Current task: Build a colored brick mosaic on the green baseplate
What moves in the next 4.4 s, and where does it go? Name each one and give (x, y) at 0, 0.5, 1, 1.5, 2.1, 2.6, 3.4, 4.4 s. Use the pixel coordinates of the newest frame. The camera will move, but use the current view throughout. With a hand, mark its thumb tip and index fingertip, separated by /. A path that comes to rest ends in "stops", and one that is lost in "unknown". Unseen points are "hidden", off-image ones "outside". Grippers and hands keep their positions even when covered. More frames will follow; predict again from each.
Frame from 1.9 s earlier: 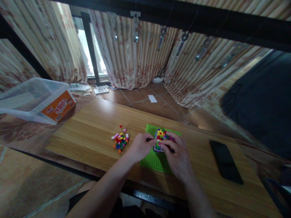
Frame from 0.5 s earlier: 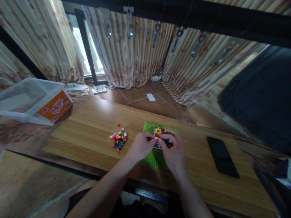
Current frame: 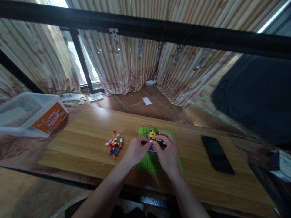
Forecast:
small orange brick: hidden hidden (142, 143) (146, 140) (151, 142) (151, 143) hidden (151, 143)
left hand: (150, 143)/(151, 148) (140, 128)/(146, 134) (136, 127)/(145, 129) (137, 129)/(145, 131) (153, 137)/(149, 145) (153, 137)/(149, 145) (146, 139)/(145, 147) (148, 143)/(148, 151)
right hand: (155, 141)/(154, 138) (162, 140)/(159, 138) (143, 150)/(143, 145) (149, 145)/(147, 145) (154, 145)/(150, 144) (153, 145)/(150, 143) (152, 145)/(148, 143) (154, 142)/(152, 140)

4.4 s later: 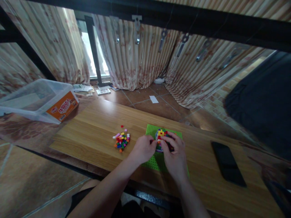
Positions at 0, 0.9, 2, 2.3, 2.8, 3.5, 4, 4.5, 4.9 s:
small dark green brick: hidden hidden (160, 140) (160, 140) (160, 140) (173, 140) (169, 143) stops
left hand: (155, 141)/(155, 150) (155, 141)/(154, 149) (164, 136)/(156, 144) (165, 138)/(158, 144) (164, 136)/(158, 143) (158, 137)/(152, 146) (159, 141)/(154, 149) stops
right hand: (163, 141)/(160, 138) (161, 139)/(160, 139) (160, 143)/(159, 141) (161, 143)/(160, 142) (162, 144)/(159, 141) (175, 140)/(173, 137) (171, 143)/(169, 142) stops

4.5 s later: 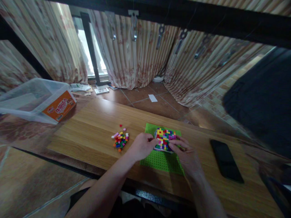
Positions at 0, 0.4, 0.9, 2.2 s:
left hand: (158, 139)/(154, 148) (159, 139)/(153, 148) (158, 139)/(154, 148) (179, 140)/(172, 150)

